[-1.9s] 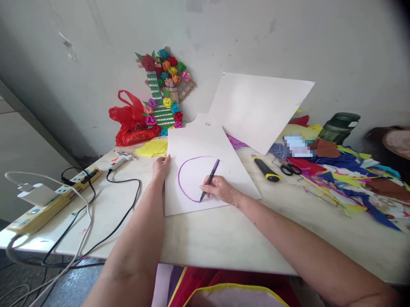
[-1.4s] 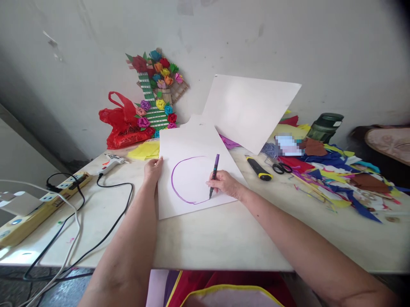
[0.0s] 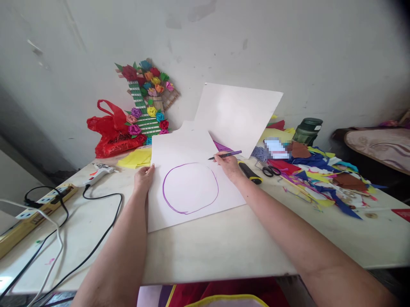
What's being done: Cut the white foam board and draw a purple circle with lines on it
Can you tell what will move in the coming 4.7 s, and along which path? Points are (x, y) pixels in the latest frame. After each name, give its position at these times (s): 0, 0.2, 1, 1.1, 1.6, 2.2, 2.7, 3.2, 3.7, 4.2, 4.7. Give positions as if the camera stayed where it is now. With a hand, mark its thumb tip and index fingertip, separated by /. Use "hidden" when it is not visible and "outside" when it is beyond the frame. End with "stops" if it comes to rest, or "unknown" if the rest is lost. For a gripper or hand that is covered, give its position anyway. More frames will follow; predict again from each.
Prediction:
purple and black marker pen: (225, 155) (226, 154) (220, 160) (219, 160) (216, 160) (218, 159) (221, 159) (224, 160) (226, 160) (231, 157) (233, 157)
left hand: (154, 166)/(154, 171) (153, 164)/(154, 169) (160, 170)/(161, 164) (159, 170)/(160, 164) (160, 170)/(160, 163) (159, 170)/(160, 164) (159, 170)/(160, 165) (158, 169)/(158, 166) (157, 170)/(158, 165) stops
right hand: (215, 156)/(215, 158) (216, 154)/(215, 155) (211, 158)/(208, 157) (210, 158)/(208, 159) (207, 159)/(206, 159) (209, 159)/(208, 159) (213, 160)/(212, 161) (217, 160)/(218, 165) (220, 160)/(219, 165) (225, 158)/(224, 164) (226, 153)/(227, 158)

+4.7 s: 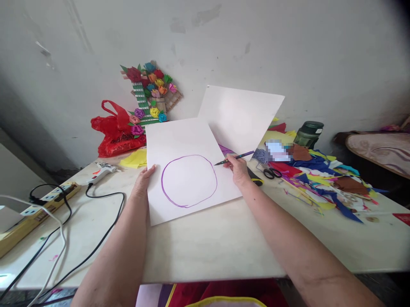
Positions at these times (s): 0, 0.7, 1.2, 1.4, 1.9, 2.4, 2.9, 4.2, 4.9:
white foam board with purple circle: (187, 166) (191, 154) stops
purple and black marker pen: (234, 158) (225, 160) (201, 178) (198, 178) stops
left hand: (156, 167)/(157, 166) (162, 170)/(163, 166) stops
right hand: (228, 154)/(228, 159) (217, 159)/(214, 162) (190, 183)/(192, 184) (187, 184)/(189, 185) (184, 186)/(187, 188) stops

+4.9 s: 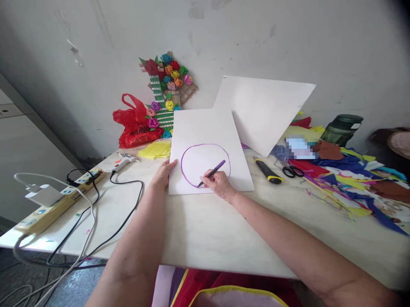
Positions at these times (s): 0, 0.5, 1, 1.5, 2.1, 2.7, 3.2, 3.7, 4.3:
purple and black marker pen: (212, 173) (214, 173) (215, 172) (216, 172) (216, 172) (215, 173) (218, 173) (222, 170) (223, 171)
right hand: (201, 179)/(204, 182) (203, 178)/(206, 181) (205, 177)/(208, 180) (207, 178)/(209, 181) (207, 178)/(208, 181) (205, 179)/(207, 182) (209, 179)/(210, 181) (214, 176)/(215, 179) (214, 177)/(215, 179)

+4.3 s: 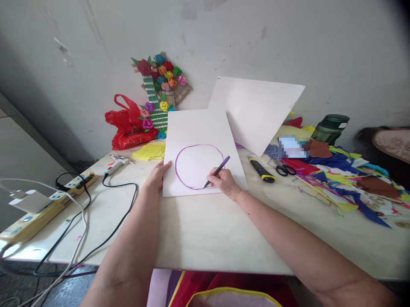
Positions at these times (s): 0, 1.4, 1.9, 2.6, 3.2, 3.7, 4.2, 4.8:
white foam board with purple circle: (199, 150) (200, 150) (199, 150) (199, 150) (200, 141) (209, 128) (204, 129) (204, 140)
purple and black marker pen: (217, 171) (213, 173) (217, 171) (235, 156) (246, 153) (245, 152) (237, 152) (207, 158)
left hand: (172, 164)/(174, 159) (173, 164)/(174, 159) (173, 164)/(174, 159) (173, 164)/(174, 159) (145, 155)/(168, 154) (171, 157)/(173, 158) (167, 158)/(168, 157) (165, 160)/(168, 157)
right hand: (209, 178)/(210, 180) (204, 180)/(205, 182) (210, 176)/(210, 179) (227, 162)/(227, 165) (239, 152)/(238, 155) (237, 150)/(237, 153) (224, 151)/(224, 155) (195, 161)/(197, 164)

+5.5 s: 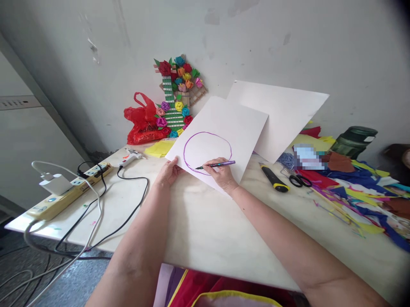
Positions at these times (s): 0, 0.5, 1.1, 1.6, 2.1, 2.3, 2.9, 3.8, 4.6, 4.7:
purple and black marker pen: (216, 165) (213, 166) (212, 166) (212, 166) (212, 166) (213, 166) (216, 165) (218, 164) (223, 161) (223, 161)
right hand: (204, 166)/(204, 168) (201, 168)/(202, 169) (201, 168)/(201, 169) (201, 168)/(202, 169) (201, 168)/(202, 170) (201, 168)/(202, 170) (204, 168)/(205, 170) (208, 167)/(209, 171) (213, 166)/(214, 169) (214, 165)/(216, 169)

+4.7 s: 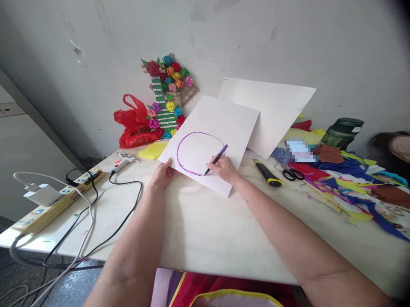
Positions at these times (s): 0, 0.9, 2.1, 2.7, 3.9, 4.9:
purple and black marker pen: (217, 159) (224, 156) (209, 167) (220, 160) stops
right hand: (208, 165)/(209, 168) (214, 162)/(215, 165) (198, 170)/(198, 170) (210, 165)/(210, 168) (210, 166)/(211, 171) (213, 166)/(214, 169)

